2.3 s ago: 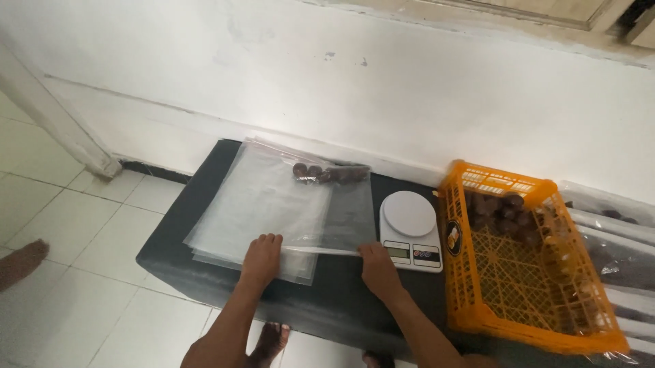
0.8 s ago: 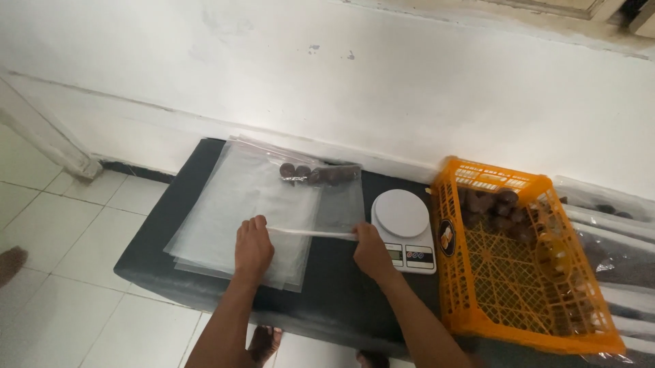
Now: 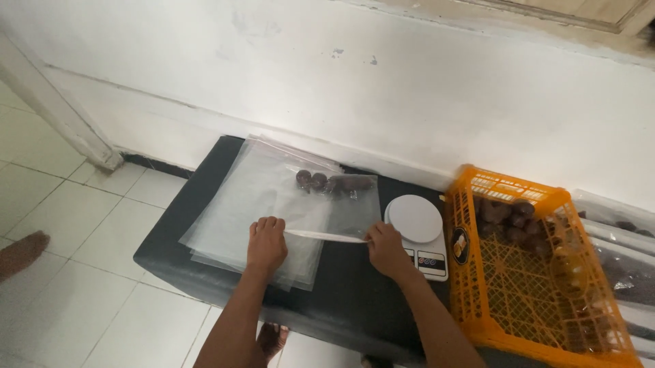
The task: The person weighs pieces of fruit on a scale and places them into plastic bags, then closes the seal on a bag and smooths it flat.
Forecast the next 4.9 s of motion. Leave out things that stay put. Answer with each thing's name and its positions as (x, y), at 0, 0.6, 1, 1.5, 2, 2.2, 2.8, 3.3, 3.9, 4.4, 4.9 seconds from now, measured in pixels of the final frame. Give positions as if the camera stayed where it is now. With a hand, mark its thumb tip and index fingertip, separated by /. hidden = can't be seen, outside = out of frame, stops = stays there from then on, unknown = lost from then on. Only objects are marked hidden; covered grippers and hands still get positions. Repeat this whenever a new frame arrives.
left hand: (277, 234)/(281, 231) (312, 241)/(315, 236) (315, 243)/(317, 234) (311, 228)/(317, 223) (306, 241)/(312, 240) (304, 245)/(311, 241) (306, 241)/(310, 237) (304, 236)/(309, 232) (300, 231)/(307, 228) (281, 227)/(284, 223) (283, 210)/(287, 209)
right hand: (371, 241)/(367, 243) (366, 244)/(359, 243) (368, 245)/(358, 245) (366, 232)/(365, 230) (367, 247)/(361, 248) (376, 248)/(363, 249) (351, 250)/(350, 248) (359, 239)/(356, 238) (365, 233)/(356, 232) (368, 233)/(358, 232) (382, 214)/(371, 209)

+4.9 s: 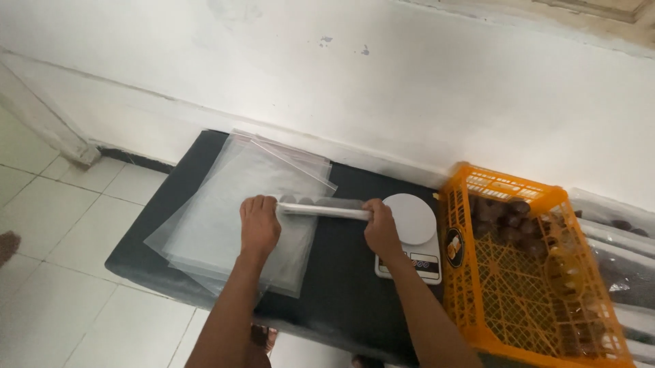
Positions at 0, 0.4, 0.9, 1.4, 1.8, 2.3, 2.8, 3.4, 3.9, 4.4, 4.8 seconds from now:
clear zip bag filled with dark fruit: (322, 208) (326, 246) (337, 304) (341, 298) (353, 292) (342, 293) (335, 287) (357, 287) (361, 295) (373, 296) (376, 306)
empty clear zip bag: (235, 208) (235, 208) (235, 208) (235, 208) (235, 208) (235, 208) (235, 208) (251, 212) (256, 205) stops
left hand: (270, 209)/(274, 208) (270, 221)/(276, 220) (282, 285)/(287, 272) (287, 273)/(294, 269) (315, 280)/(315, 273) (327, 277)/(320, 279) (299, 263)/(294, 262) (273, 282)/(270, 269) (283, 259)/(285, 237) (345, 264)/(344, 252) (353, 281)/(342, 279)
right hand: (374, 214)/(363, 208) (372, 236)/(367, 233) (389, 293)/(384, 284) (390, 283)/(387, 277) (393, 275)/(382, 270) (356, 282)/(353, 279) (365, 275)/(361, 280) (381, 284)/(375, 279) (381, 290)/(375, 292) (380, 286)/(375, 288) (394, 292)/(383, 290)

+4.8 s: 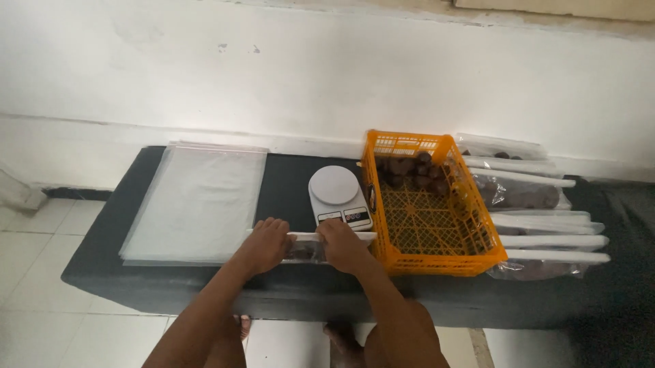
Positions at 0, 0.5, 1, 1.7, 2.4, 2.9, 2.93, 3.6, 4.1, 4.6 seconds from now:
clear zip bag filled with dark fruit: (306, 248) (385, 260) (540, 237) (523, 211) (466, 181) stops
left hand: (292, 238)/(284, 241) (356, 257)/(361, 246) (510, 229)/(503, 231) (387, 187)/(395, 175) (259, 255)/(239, 243) (250, 256)/(233, 232) (251, 258)/(235, 234) (229, 246)/(230, 242) (241, 252)/(237, 248) (234, 245)/(237, 247)
right hand: (324, 238)/(316, 240) (396, 257)/(402, 257) (565, 234)/(557, 226) (546, 212)/(542, 209) (438, 165)/(434, 151) (275, 245)/(275, 238) (275, 245)/(275, 239) (279, 234)/(280, 227) stops

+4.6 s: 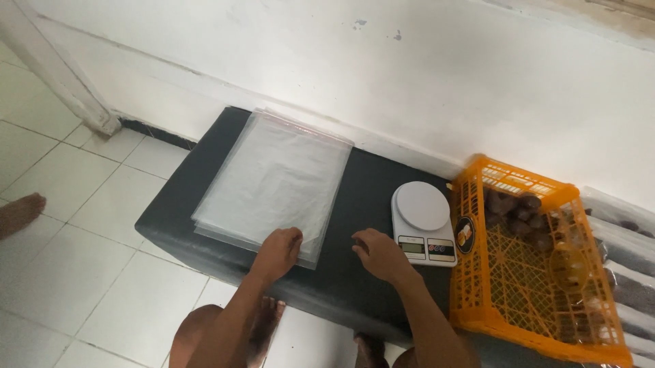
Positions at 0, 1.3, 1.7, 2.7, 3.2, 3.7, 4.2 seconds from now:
brown teardrop-shaped salak fruit: hidden hidden hidden hidden (552, 201) (438, 198) (429, 201)
left hand: (300, 239)/(301, 241) (329, 234)/(327, 236) (357, 249)/(355, 248) (400, 241)/(401, 239) (396, 243)/(397, 241) (375, 232)/(376, 230) (326, 228)/(317, 220)
right hand: (355, 246)/(354, 237) (382, 248)/(379, 240) (528, 270)/(522, 262) (524, 246)/(538, 235) (573, 209)/(572, 195) (440, 205)/(443, 189) (435, 208)/(428, 195)

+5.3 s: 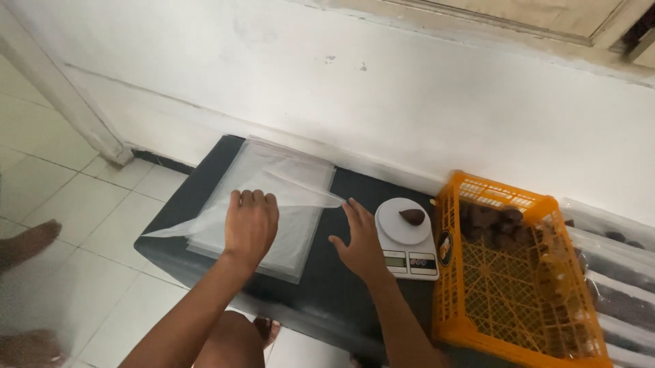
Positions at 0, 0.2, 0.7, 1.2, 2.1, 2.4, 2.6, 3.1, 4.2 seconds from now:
empty clear zip bag: (256, 210) (227, 212) (275, 190) (288, 207) (295, 212) (295, 213) (300, 214) (306, 217) (299, 207)
left hand: (261, 211)/(261, 216) (281, 196)/(280, 196) (340, 220)/(345, 203) (299, 265)/(297, 262) (292, 263)/(296, 254) (298, 252)/(300, 249) (279, 244)/(282, 241) (265, 242)/(257, 241) (254, 236)/(251, 232)
right hand: (331, 236)/(344, 203) (328, 234)/(330, 227) (335, 239)/(330, 236) (329, 241)/(334, 240) (334, 253)/(335, 254) (324, 258)/(331, 252) (352, 248)/(353, 244) (360, 241)/(364, 237) (350, 231)/(350, 225)

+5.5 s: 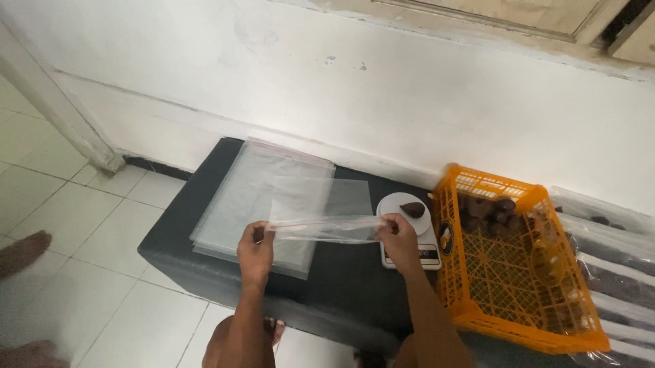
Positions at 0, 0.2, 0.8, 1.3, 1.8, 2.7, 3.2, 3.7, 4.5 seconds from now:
empty clear zip bag: (322, 212) (320, 209) (316, 212) (326, 222) (328, 212) (335, 227) (330, 217) (338, 208) (341, 234)
left hand: (271, 226)/(269, 225) (262, 232)/(259, 226) (270, 231)/(267, 228) (271, 230)/(269, 231) (274, 231)/(269, 222) (287, 233)/(285, 236) (277, 226)/(274, 221) (282, 222)/(279, 221) (279, 235)/(276, 235)
right hand: (378, 229)/(380, 220) (387, 218)/(386, 214) (383, 221)/(387, 212) (389, 217)/(393, 224) (398, 224)/(397, 213) (394, 224)/(392, 222) (400, 223)/(398, 212) (404, 227)/(409, 214) (403, 224)/(403, 230)

